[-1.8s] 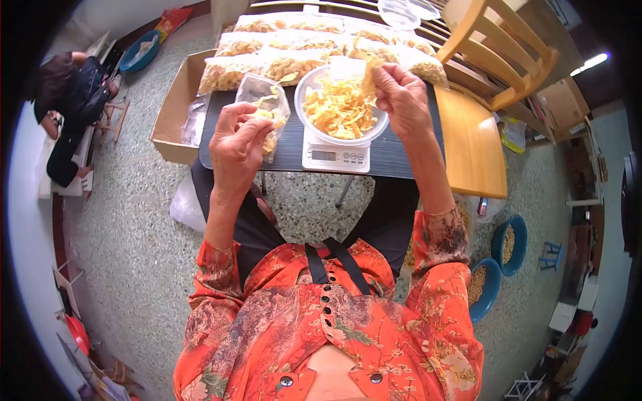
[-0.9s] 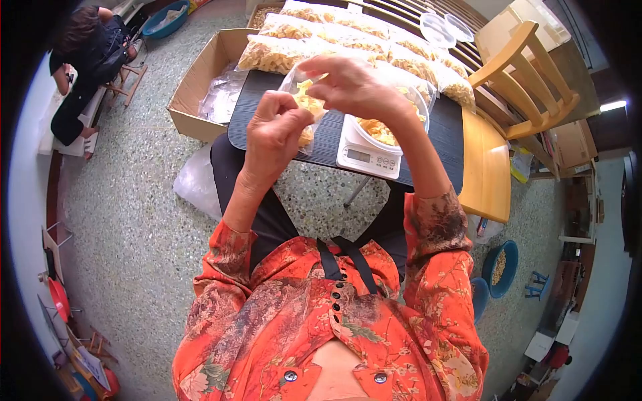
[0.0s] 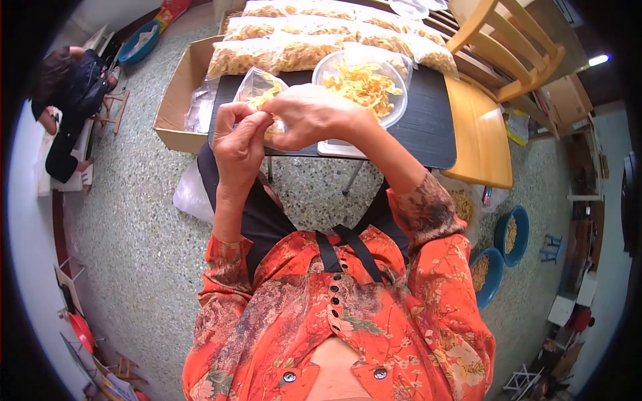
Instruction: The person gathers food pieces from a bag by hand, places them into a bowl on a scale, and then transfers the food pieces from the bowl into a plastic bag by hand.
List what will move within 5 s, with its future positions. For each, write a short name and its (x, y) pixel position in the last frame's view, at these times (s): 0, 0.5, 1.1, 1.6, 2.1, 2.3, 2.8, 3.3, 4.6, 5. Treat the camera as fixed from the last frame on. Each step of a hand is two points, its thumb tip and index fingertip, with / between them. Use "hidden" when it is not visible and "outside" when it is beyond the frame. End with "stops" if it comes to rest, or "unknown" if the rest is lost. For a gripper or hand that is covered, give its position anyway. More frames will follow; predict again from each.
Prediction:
clear plastic bag of yellow food pieces: (261, 98) (261, 103) (270, 101) (278, 96) (275, 99) (268, 99) (273, 101) hidden (281, 99) (284, 97)
handful of yellow food strips: hidden hidden (337, 87) (385, 56) (286, 88) hidden hidden hidden hidden hidden
handful of yellow food strips: hidden hidden hidden hidden hidden hidden hidden hidden (355, 86) (373, 73)
left hand: (269, 120)/(268, 112) (266, 118)/(264, 109) (277, 115)/(275, 106) (284, 108)/(283, 100) (283, 114)/(285, 106) (276, 117)/(275, 109) (278, 119)/(277, 111) unknown
right hand: (276, 136)/(274, 119) (359, 85)/(358, 76) (340, 98)/(338, 87) (385, 56)/(381, 60) (283, 74)/(291, 72) (327, 63)/(329, 57) (344, 102)/(344, 87) (347, 91)/(346, 86) (359, 91)/(360, 84) (379, 70)/(377, 74)

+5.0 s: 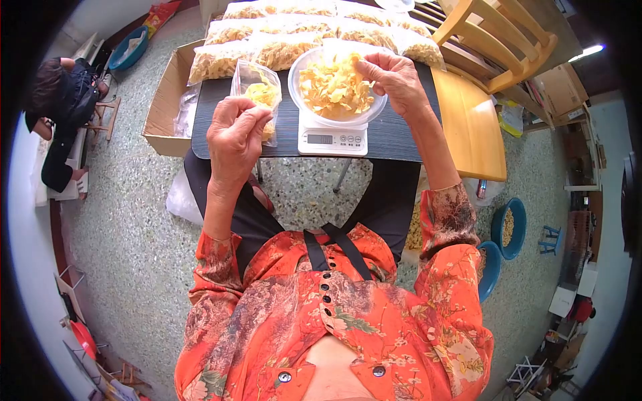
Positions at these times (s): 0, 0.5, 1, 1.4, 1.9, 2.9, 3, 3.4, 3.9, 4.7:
clear plastic bag of yellow food pieces: (259, 98) (254, 99) (254, 94) (247, 103) (237, 104) (246, 112) (247, 112) (253, 113) stops
handful of yellow food strips: (350, 68) (364, 41) (311, 41) (257, 100) hidden hidden hidden hidden hidden hidden
left hand: (268, 117)/(266, 111) (266, 114)/(263, 105) (262, 111)/(261, 102) (255, 118)/(255, 113) (239, 117)/(235, 109) (248, 118)/(252, 109) (250, 126)/(255, 114) (249, 142)/(260, 117) (255, 138)/(261, 114) (241, 105)/(243, 98)
right hand: (356, 64)/(355, 68) (376, 33)/(371, 36) (321, 32)/(319, 37) (265, 92)/(256, 88) (266, 82)/(241, 85) (250, 91)/(256, 82) (253, 95)/(259, 86) (264, 99)/(263, 94) (260, 98)/(262, 93) (273, 76)/(262, 78)

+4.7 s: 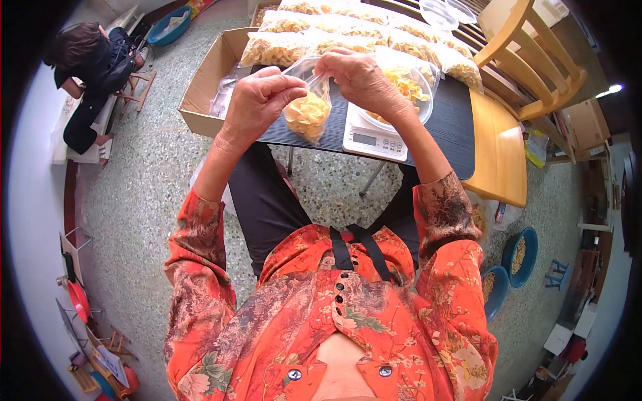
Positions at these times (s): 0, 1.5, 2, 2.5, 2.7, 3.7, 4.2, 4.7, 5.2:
handful of yellow food strips: hidden (376, 86) (394, 79) (401, 71) (413, 69) (326, 62) (302, 86) hidden hidden
left hand: (299, 93)/(301, 87) (299, 96)/(300, 89) (308, 100)/(307, 94) (305, 95)/(304, 87) (307, 97)/(305, 89) (309, 109)/(312, 99) (301, 111)/(302, 102) stops
right hand: (332, 72)/(321, 71) (379, 95)/(378, 88) (401, 76)/(401, 69) (408, 67)/(403, 63) (420, 62)/(413, 59) (335, 49)/(330, 53) (327, 80)/(309, 76) (340, 96)/(331, 76) (393, 92)/(381, 69)

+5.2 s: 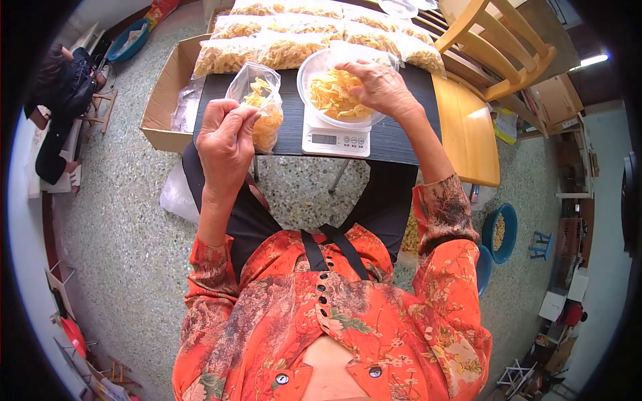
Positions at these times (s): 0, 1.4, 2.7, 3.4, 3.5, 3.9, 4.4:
clear plastic bag of yellow food pieces: (259, 105) (269, 98) (252, 109) (265, 96) (267, 96) (265, 96) (270, 93)
handful of yellow food strips: (347, 82) (312, 43) hidden hidden hidden hidden hidden
handful of yellow food strips: hidden hidden hidden hidden hidden (346, 95) (353, 69)
left hand: (254, 115)/(252, 108) (272, 113)/(270, 107) (243, 117)/(239, 111) (260, 105)/(256, 99) (262, 108)/(260, 101) (261, 108)/(258, 102) (274, 111)/(272, 103)
right hand: (351, 87)/(338, 64) (333, 36)/(331, 33) (279, 107)/(267, 83) (359, 108)/(354, 100) (360, 108)/(356, 101) (354, 99)/(353, 97) (356, 67)/(354, 65)

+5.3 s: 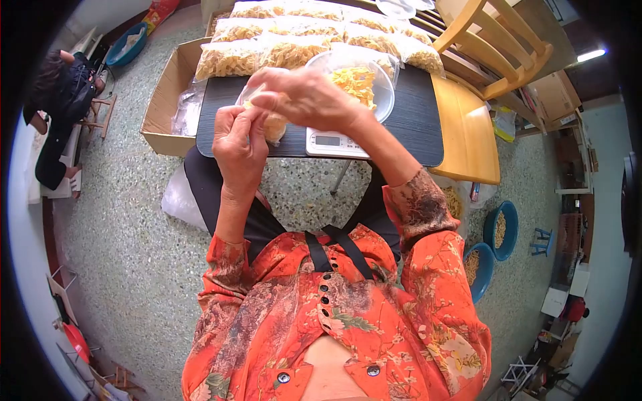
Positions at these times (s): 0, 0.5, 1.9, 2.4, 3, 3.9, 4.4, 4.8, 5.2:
clear plastic bag of yellow food pieces: (267, 116) (273, 101) (277, 98) (273, 105) (271, 102) (277, 99) (276, 98) (269, 101) (272, 102)
handful of yellow food strips: hidden (339, 87) (299, 55) (265, 92) hidden hidden hidden hidden hidden
handful of yellow food strips: hidden hidden hidden hidden hidden (374, 52) (280, 83) hidden hidden
left hand: (262, 113)/(259, 109) (270, 111)/(266, 105) (285, 112)/(283, 103) (279, 116)/(277, 108) (273, 115)/(270, 108) (280, 115)/(279, 108) (287, 114)/(285, 107) (278, 117)/(276, 108) (274, 116)/(272, 108)
right hand: (256, 103)/(255, 87) (337, 92)/(335, 75) (309, 57)/(309, 55) (269, 90)/(270, 89) (347, 82)/(345, 77) (367, 48)/(362, 52) (286, 80)/(281, 67) (301, 109)/(275, 105) (324, 87)/(305, 74)

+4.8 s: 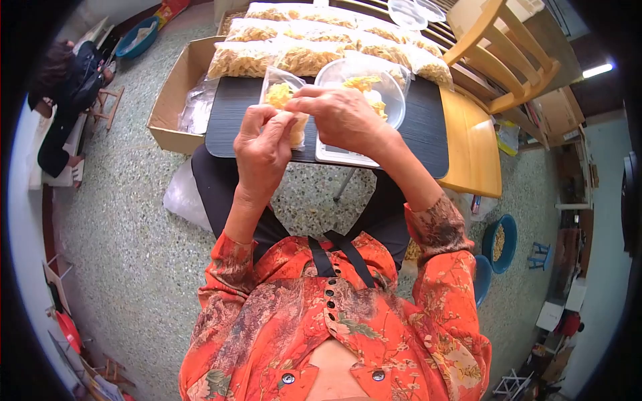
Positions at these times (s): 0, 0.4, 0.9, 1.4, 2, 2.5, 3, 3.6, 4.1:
handful of yellow food strips: hidden hidden (358, 107) (373, 82) (299, 84) (280, 97) hidden hidden hidden
handful of yellow food strips: hidden hidden hidden hidden hidden hidden hidden (353, 97) (367, 90)
right hand: (316, 115)/(290, 109) (340, 94)/(322, 81) (360, 120)/(362, 106) (377, 83)/(376, 86) (305, 85)/(308, 82) (293, 105)/(283, 98) (352, 116)/(351, 100) (353, 102)/(354, 95) (369, 85)/(371, 85)

